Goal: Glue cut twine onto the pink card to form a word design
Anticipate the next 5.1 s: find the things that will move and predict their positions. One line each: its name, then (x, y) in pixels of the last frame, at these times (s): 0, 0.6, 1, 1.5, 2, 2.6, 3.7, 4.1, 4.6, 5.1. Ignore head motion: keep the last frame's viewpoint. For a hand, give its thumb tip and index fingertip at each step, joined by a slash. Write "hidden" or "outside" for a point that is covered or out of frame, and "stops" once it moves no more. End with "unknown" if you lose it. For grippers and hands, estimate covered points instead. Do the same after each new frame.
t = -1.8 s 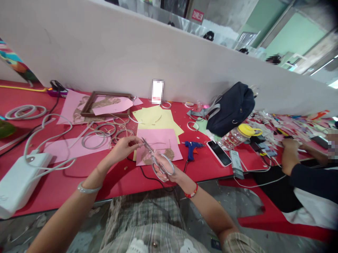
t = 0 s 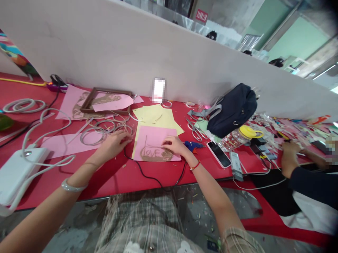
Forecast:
silver scissors: (193, 129) (193, 129) (193, 129) (193, 129) (197, 130) hidden (169, 131) (169, 131) (165, 129) (158, 124)
short piece of twine: (154, 146) (158, 147) (160, 147) (163, 145) (164, 143) (157, 113) (159, 119) (159, 119) (157, 119) (153, 114)
left hand: (132, 140)/(134, 141) (149, 154)/(152, 146) (149, 151)/(152, 145) (169, 144)/(166, 145) (168, 146)/(164, 146) (158, 110)/(156, 113) (160, 116)/(160, 120) (159, 117)/(159, 120) (157, 117)/(157, 120) (153, 112)/(152, 116)
right hand: (160, 146)/(162, 147) (167, 147)/(166, 147) (184, 143)/(193, 142) (186, 148)/(198, 151) (197, 134)/(201, 134) unknown

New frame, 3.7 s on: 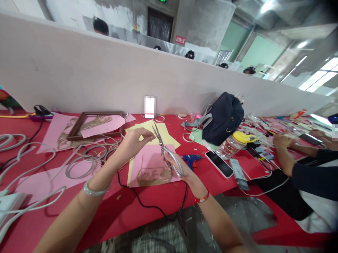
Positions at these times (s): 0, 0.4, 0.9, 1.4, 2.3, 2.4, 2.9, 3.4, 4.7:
silver scissors: (165, 150) (165, 150) (161, 147) (153, 144) (157, 144) (157, 144) (185, 135) stops
blue hot glue gun: (191, 160) (191, 160) (191, 160) (191, 160) (191, 160) (191, 160) (191, 160) (191, 160) (148, 169)
short piece of twine: (154, 138) (153, 138) (151, 137) (147, 132) (146, 134) (146, 134) (146, 132) (142, 152) (138, 155)
left hand: (154, 136)/(155, 139) (153, 137)/(154, 139) (151, 136)/(151, 139) (147, 132)/(146, 135) (144, 133)/(145, 135) (144, 132)/(144, 135) (146, 131)/(144, 134) (141, 155)/(141, 156) (139, 157)/(139, 158)
right hand: (162, 152)/(163, 158) (164, 150)/(163, 160) (159, 146)/(161, 154) (148, 147)/(151, 153) (157, 138)/(157, 155) (157, 137)/(157, 154) (186, 139)/(188, 137) (186, 164)/(197, 163) (155, 167)/(155, 174)

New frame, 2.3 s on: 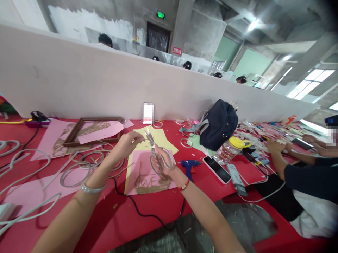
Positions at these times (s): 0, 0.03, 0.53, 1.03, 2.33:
silver scissors: (156, 150) (156, 150) (184, 141) stops
blue hot glue gun: (189, 166) (189, 166) (189, 166) (189, 166) (134, 179)
short piece of twine: (145, 140) (145, 140) (145, 138) (141, 159) (137, 161)
left hand: (143, 139)/(143, 141) (143, 138)/(143, 141) (145, 138)/(143, 140) (139, 161)/(139, 162) (138, 164)/(137, 165)
right hand: (155, 144)/(155, 161) (156, 143)/(155, 160) (184, 145)/(187, 142) (185, 170)/(195, 169) (154, 173)/(154, 181)

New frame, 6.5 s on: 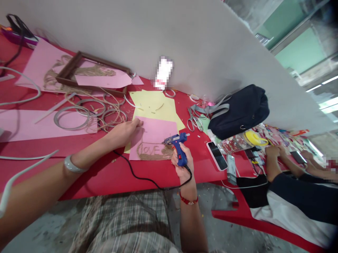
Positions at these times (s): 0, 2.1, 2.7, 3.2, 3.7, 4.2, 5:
blue hot glue gun: (177, 144) (187, 144) (190, 140) stops
short piece of twine: (142, 125) (142, 126) (140, 125) (139, 125) (137, 121) (145, 121) (159, 135)
right hand: (180, 142)/(179, 151) (190, 145)/(185, 149) (187, 140)/(193, 147) (159, 81)/(166, 68) (159, 81)/(165, 68) (143, 115)/(149, 125) (167, 135)/(168, 141)

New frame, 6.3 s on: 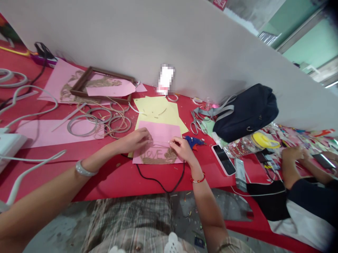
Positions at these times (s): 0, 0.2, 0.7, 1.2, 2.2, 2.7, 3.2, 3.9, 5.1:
short piece of twine: (161, 143) (160, 144) (160, 146) (161, 145) (162, 143) (165, 144) (171, 145) stops
left hand: (151, 141)/(149, 143) (152, 142)/(150, 144) (151, 144)/(149, 145) (150, 150)/(154, 143) (149, 159)/(155, 146) (156, 162)/(160, 146) (158, 160)/(163, 144) (161, 159)/(167, 144) (166, 160)/(170, 145)

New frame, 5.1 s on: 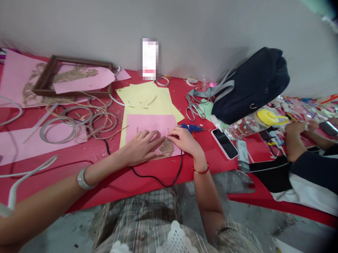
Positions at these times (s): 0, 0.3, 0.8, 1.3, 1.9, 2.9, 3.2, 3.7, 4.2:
long tangled twine: (99, 118) (99, 118) (99, 118) (99, 118) (99, 118) (93, 114) (91, 113) (94, 117) (96, 113)
left hand: (161, 154)/(165, 138) (161, 154)/(165, 138) (160, 153)/(165, 139) (161, 154)/(166, 139) (152, 135)/(155, 132) (131, 120)/(129, 122) (119, 112)/(117, 123) (136, 128)/(134, 128) (119, 120)/(106, 133)
right hand: (168, 136)/(166, 140) (168, 136)/(167, 139) (170, 139)/(172, 139) (170, 138)/(172, 138) (170, 126)/(161, 136) (157, 140)/(151, 138) (154, 147)/(148, 141) (156, 138)/(155, 136) (152, 140)/(159, 141)

